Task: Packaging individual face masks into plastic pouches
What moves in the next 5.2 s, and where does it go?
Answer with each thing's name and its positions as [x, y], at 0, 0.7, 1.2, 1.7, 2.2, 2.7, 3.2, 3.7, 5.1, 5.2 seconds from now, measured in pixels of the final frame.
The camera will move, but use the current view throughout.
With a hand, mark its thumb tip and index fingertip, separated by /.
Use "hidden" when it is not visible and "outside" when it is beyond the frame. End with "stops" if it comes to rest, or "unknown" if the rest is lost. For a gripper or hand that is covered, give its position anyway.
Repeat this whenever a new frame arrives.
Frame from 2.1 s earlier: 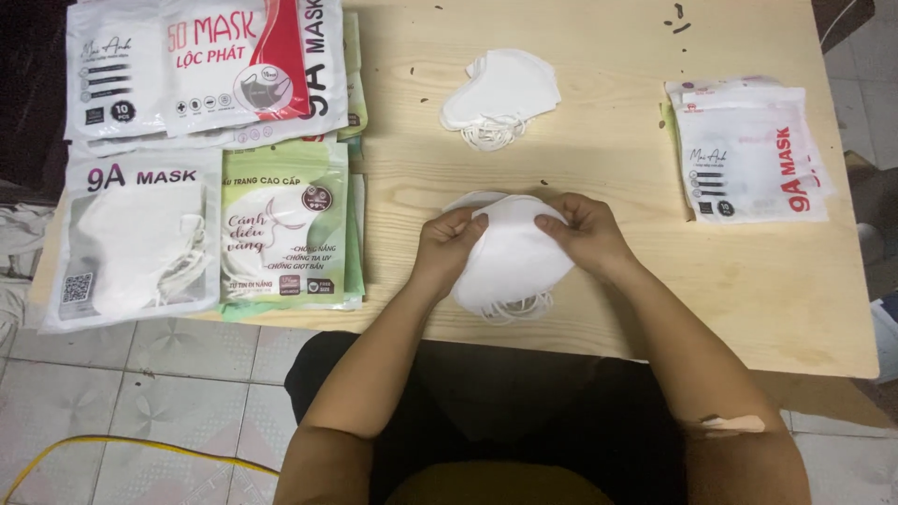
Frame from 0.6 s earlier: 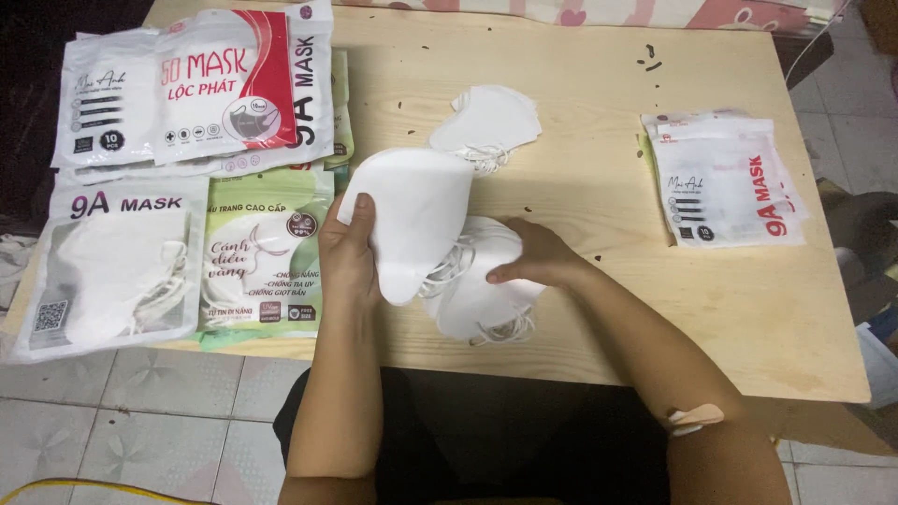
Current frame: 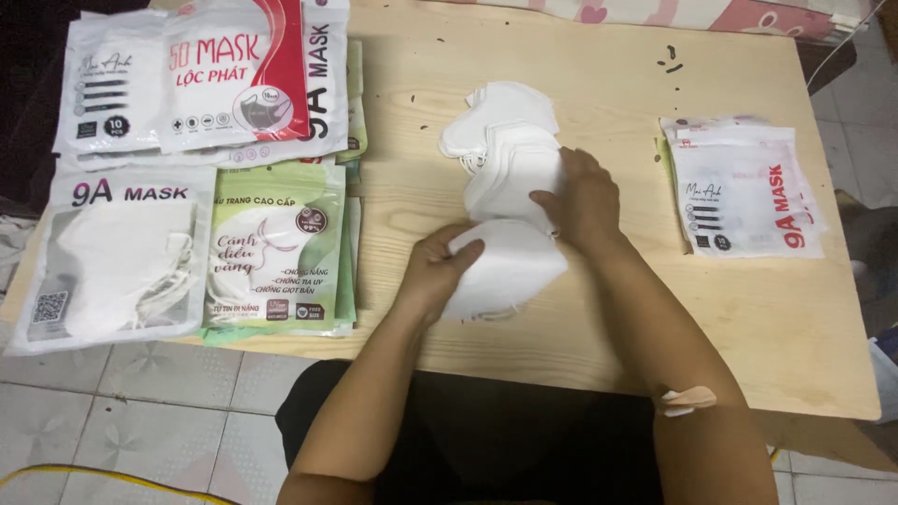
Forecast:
stack of white masks: [505, 267] [489, 272] [486, 269] [497, 280] [495, 276] [495, 278] [483, 287] [492, 272] stops
single white mask: [529, 180] [521, 188] [573, 165] [508, 279] [495, 277] [495, 279] hidden hidden hidden hidden
single white mask: hidden hidden hidden [526, 183] [526, 183] [528, 187] [527, 212] [494, 274] [499, 263] [496, 266]
left hand: [481, 241]/[480, 228] [472, 241]/[478, 230] [461, 236]/[468, 223] [479, 236]/[486, 230] [481, 241]/[485, 232] [481, 242]/[484, 231] [458, 233]/[465, 222] [472, 233]/[476, 224] [462, 223]/[468, 217] [463, 227]/[467, 218]
right hand: [535, 195]/[562, 152] [558, 174]/[560, 152] [620, 139]/[620, 138] [525, 246]/[526, 236] [545, 203]/[550, 191] [555, 202]/[577, 170] [559, 200]/[564, 189] [507, 242]/[513, 240] [526, 230]/[528, 224] [521, 231]/[522, 227]

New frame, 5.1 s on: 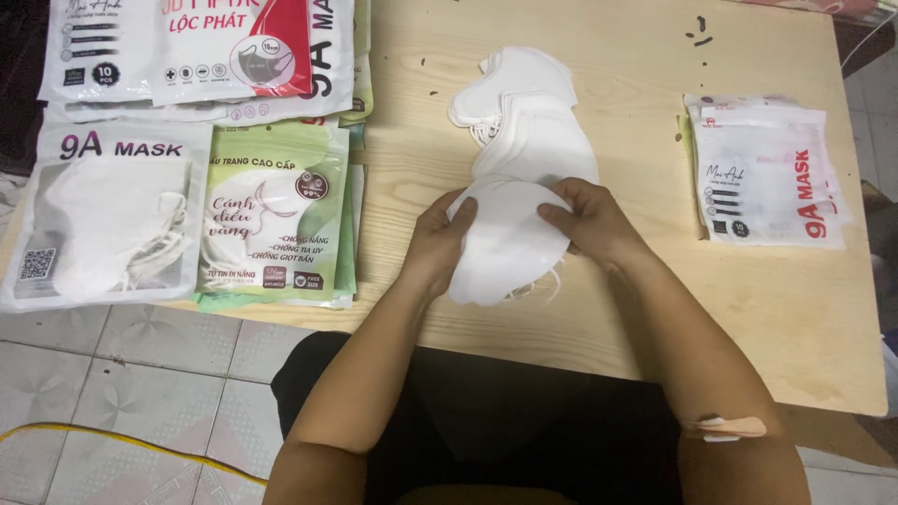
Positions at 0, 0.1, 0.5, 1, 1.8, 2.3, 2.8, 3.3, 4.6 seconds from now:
single white mask: [544, 150] [544, 150] [544, 150] [542, 161] [508, 242] [508, 250] [508, 251] [503, 251] hidden
single white mask: hidden hidden hidden hidden [543, 151] [543, 151] [541, 158] [567, 143] [506, 245]
left hand: [473, 197]/[479, 191] [473, 202]/[478, 193] [486, 211]/[489, 200] [485, 211]/[490, 199] [475, 201]/[481, 195] stops
right hand: [540, 207]/[541, 201] [534, 208]/[535, 204] [561, 180]/[600, 141] [565, 175]/[591, 146] [536, 208]/[535, 204] [564, 180]/[602, 144] [584, 168]/[596, 160] [644, 129]/[645, 129] [574, 186]/[596, 159]

